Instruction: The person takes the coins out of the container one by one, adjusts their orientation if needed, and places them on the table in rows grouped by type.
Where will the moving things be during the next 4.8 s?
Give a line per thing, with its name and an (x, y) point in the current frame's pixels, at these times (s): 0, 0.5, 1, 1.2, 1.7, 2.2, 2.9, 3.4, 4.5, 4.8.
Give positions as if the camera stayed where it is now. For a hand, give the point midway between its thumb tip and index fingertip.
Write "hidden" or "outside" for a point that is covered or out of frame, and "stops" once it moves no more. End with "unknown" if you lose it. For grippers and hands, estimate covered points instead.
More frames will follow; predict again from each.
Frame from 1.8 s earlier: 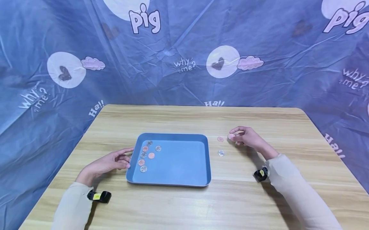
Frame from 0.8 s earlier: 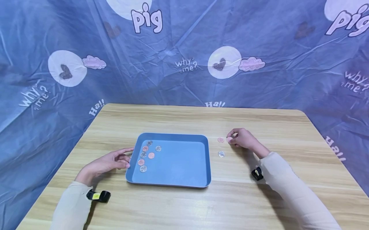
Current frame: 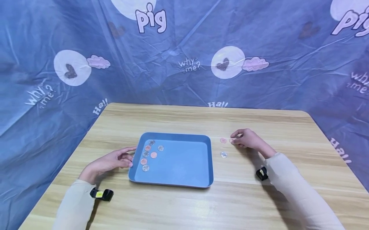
right hand: (236, 141) (238, 130) (224, 122) (215, 120) (189, 123) (170, 129) (159, 139) (160, 144) (163, 150) (164, 151)

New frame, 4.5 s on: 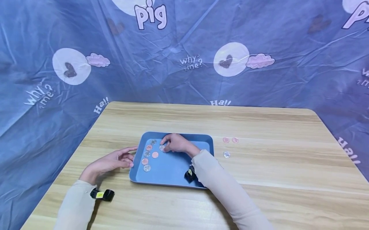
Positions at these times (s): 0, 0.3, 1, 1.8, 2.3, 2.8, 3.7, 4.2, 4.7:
silver coin: (162, 148) (162, 149) (162, 150) (158, 144) (160, 137) (185, 138) (225, 141) (234, 147) (240, 151)
right hand: (164, 150) (165, 151) (165, 152) (159, 146) (163, 138) (188, 138) (230, 142) (239, 149) (245, 151)

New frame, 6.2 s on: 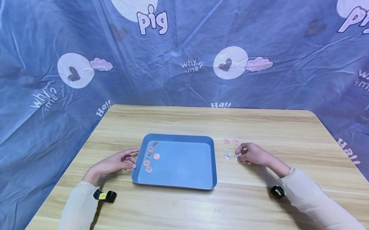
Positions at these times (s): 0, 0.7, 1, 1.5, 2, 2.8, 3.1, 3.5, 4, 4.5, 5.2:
right hand: (242, 159) (243, 157) (248, 148) (239, 135) (209, 126) (165, 134) (160, 139) (157, 144) (157, 150) (157, 157) (159, 159)

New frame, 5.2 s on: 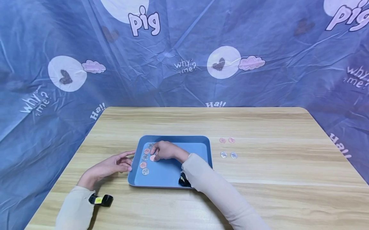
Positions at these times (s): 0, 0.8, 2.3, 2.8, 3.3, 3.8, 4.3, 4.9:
copper coin: (153, 158) (154, 158) (155, 156) (153, 155) (151, 147) (155, 140) (167, 133) (194, 126)
right hand: (155, 160) (156, 160) (157, 158) (155, 156) (152, 147) (156, 140) (170, 133) (197, 127)

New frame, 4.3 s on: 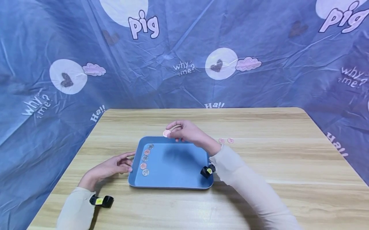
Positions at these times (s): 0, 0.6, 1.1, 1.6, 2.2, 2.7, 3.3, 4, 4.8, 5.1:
copper coin: (167, 133) (193, 127) (212, 129) (227, 133) (236, 138) (238, 140) stops
right hand: (170, 133) (196, 127) (217, 130) (232, 134) (241, 138) (242, 141) (243, 143) (244, 142) (241, 130) (230, 129)

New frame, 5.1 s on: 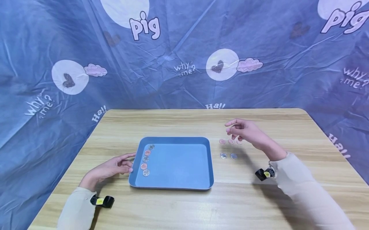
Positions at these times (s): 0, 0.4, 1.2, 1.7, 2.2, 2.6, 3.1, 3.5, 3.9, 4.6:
right hand: (231, 129) (213, 131) (174, 137) (154, 147) (142, 157) (142, 164) (144, 172) (145, 174) (147, 175) (146, 177)

